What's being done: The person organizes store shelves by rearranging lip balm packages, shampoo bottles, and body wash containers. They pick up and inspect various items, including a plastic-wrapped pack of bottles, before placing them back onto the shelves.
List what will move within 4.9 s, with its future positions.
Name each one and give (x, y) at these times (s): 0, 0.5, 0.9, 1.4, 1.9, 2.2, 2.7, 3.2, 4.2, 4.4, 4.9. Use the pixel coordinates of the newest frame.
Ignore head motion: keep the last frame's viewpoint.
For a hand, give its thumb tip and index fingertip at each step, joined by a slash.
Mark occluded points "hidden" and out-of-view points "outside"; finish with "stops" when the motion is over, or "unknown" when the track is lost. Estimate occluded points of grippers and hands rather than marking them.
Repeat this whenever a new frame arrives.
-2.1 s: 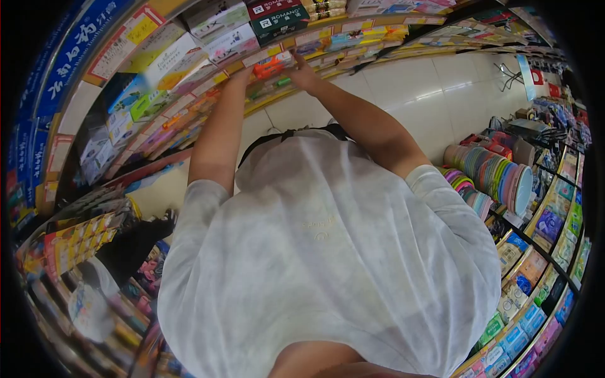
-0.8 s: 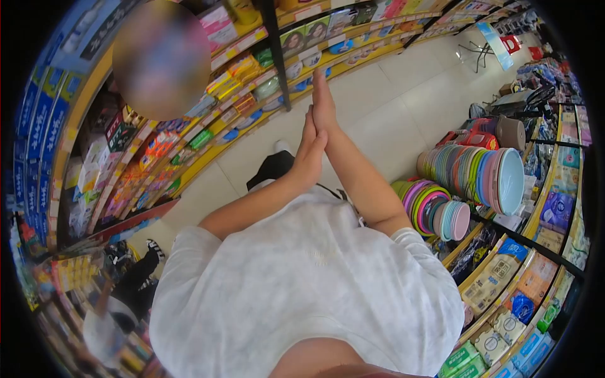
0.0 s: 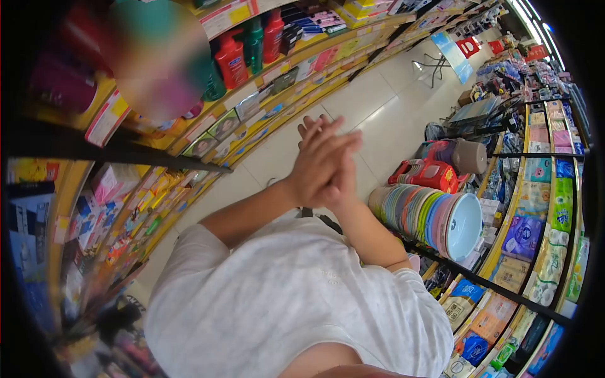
blue lip balm pack: (297, 22) (297, 22) (297, 22) (298, 29) (287, 29) (288, 26) (289, 22) (297, 25) stops
left hand: (343, 194)/(353, 139) (400, 148)/(394, 131) (406, 93)/(410, 111) (366, 64)/(368, 65) (347, 64)/(349, 64) (343, 58)/(346, 58) (348, 56)/(350, 58) (351, 58)/(353, 60) (332, 42)/(318, 34) (333, 43)/(319, 34) (347, 41)/(333, 25)
right hand: (343, 155)/(324, 121) (370, 135)/(369, 97) (391, 104)/(384, 100) (319, 30)/(317, 22) (302, 33)/(289, 20) (299, 26)/(284, 22) (301, 23)/(287, 20) (303, 19)/(288, 16) (326, 14)/(321, 14) (325, 9)/(318, 6) outside

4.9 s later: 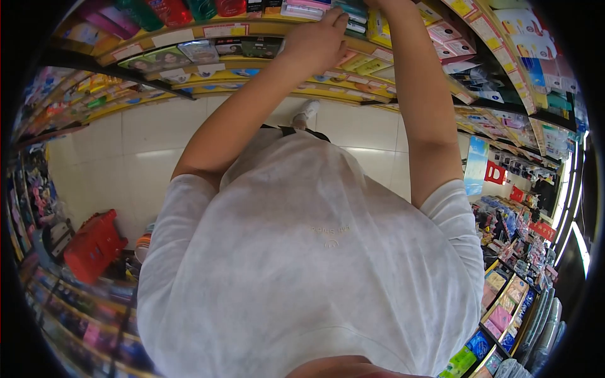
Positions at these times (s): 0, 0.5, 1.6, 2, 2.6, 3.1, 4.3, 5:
pink Minnie Mouse lip balm packs: hidden hidden hidden hidden (317, 6) (316, 14) (304, 30) (321, 37)
left hand: (343, 44)/(341, 16) (347, 46)/(342, 19) (351, 26)/(344, 7) (348, 29)/(342, 8) (315, 4)/(324, 2) (318, 20)/(307, 8) (294, 37)/(291, 25) (311, 39)/(307, 29)
right hand: outside outside outside outside (334, 0)/outside outside outside outside

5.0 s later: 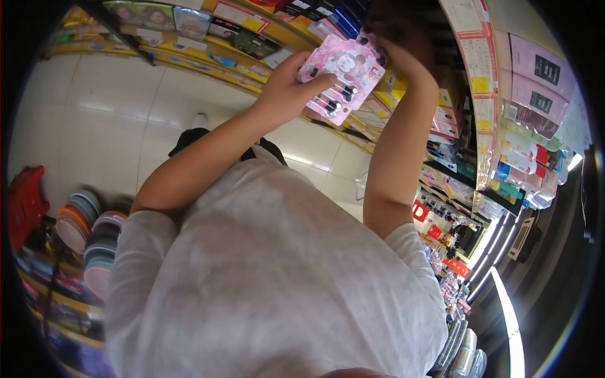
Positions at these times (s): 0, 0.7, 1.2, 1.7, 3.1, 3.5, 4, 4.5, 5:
pink Minnie Mouse lip balm packs: (341, 78) (342, 82) (337, 73) (355, 80) (300, 105) (310, 100) (309, 108) (311, 109) (296, 112)
left hand: (333, 78)/(330, 61) (336, 81)/(332, 68) (324, 77)/(323, 57) (333, 86)/(342, 74) (292, 77)/(296, 75) (303, 83)/(308, 79) (301, 78)/(307, 80) (302, 78)/(311, 76) (286, 81)/(293, 77)
right hand: (374, 32)/(379, 19) (388, 25)/(390, 19) (345, 90)/(348, 75) (340, 92)/(347, 79) (369, 49)/(374, 41) (325, 74)/(324, 58) (325, 100)/(328, 86) (328, 120)/(367, 92) (289, 126)/(331, 87)

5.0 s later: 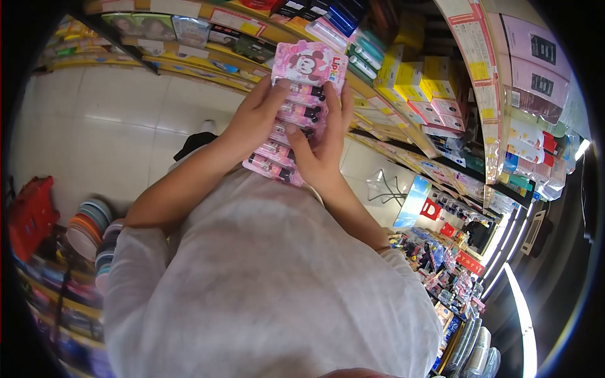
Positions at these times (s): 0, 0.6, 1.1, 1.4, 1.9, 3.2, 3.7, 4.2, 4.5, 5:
pink Minnie Mouse lip balm packs: (297, 112) (291, 119) (285, 119) (291, 118) (292, 113) (300, 111) (309, 105) (304, 107) (303, 104) (306, 97)
green lip balm pack: (366, 55) (366, 55) (366, 55) (366, 55) (366, 55) (376, 46) (382, 45) (380, 54) stops
left hand: (285, 82)/(293, 77) (273, 90)/(285, 92) (268, 90)/(282, 91) (275, 91)/(288, 92) (277, 84)/(289, 88) (287, 80)/(295, 85) (298, 74)/(305, 76) (290, 79)/(299, 81) (289, 79)/(299, 80) (292, 69)/(300, 70)
right hand: (291, 126)/(330, 85) (375, 4)/outside (368, 6)/outside (364, 9)/outside (374, 25)/(386, 1) (351, 65)/(365, 53) (356, 65)/(362, 49) (378, 2)/outside (376, 6)/outside (377, 12)/outside

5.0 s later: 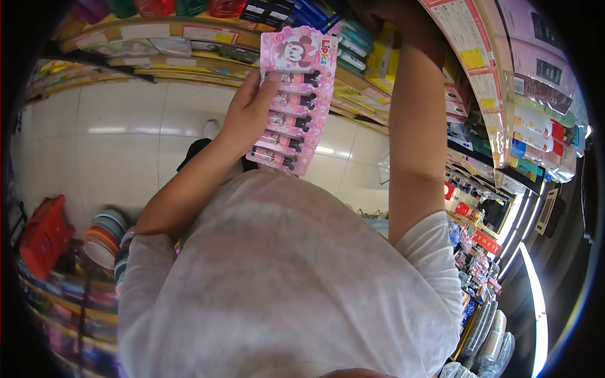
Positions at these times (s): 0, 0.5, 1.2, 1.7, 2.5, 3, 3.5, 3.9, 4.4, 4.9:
pink Minnie Mouse lip balm packs: (294, 99) (308, 73) (315, 71) (315, 88) (297, 101) (300, 101) (320, 87) (353, 56) (359, 20) hidden
blue lip balm pack: (314, 15) (309, 8) outside (308, 7) (313, 15) (317, 8) (319, 10) (320, 12) stops
left hand: (274, 73)/(285, 71) (293, 47)/(299, 47) (302, 46)/(307, 43) (305, 64)/(308, 61) (282, 83)/(288, 77) (286, 82)/(292, 74) (311, 59)/(316, 60) (363, 11)/(360, 8) (352, 15)/(352, 8) (334, 50)/(336, 35)
right hand: outside (335, 18)/outside (342, 12)/outside (345, 5)/outside (316, 23)/(317, 7) (328, 15)/(329, 0) (366, 75)/(357, 65) (403, 51)/(385, 36) outside outside

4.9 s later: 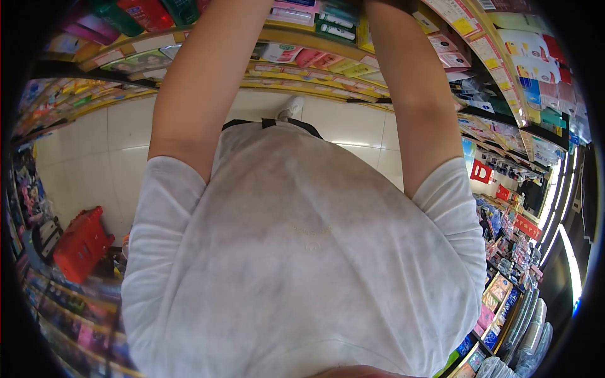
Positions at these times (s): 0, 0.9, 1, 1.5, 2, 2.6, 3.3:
left hand: (302, 23)/(306, 12) (296, 47)/(301, 29) (298, 42)/(302, 23) (324, 3)/outside (330, 3)/outside (337, 7)/outside outside
right hand: outside outside outside (351, 23)/(346, 4) (340, 45)/(338, 32) (340, 69)/(339, 55) (328, 119)/(325, 105)

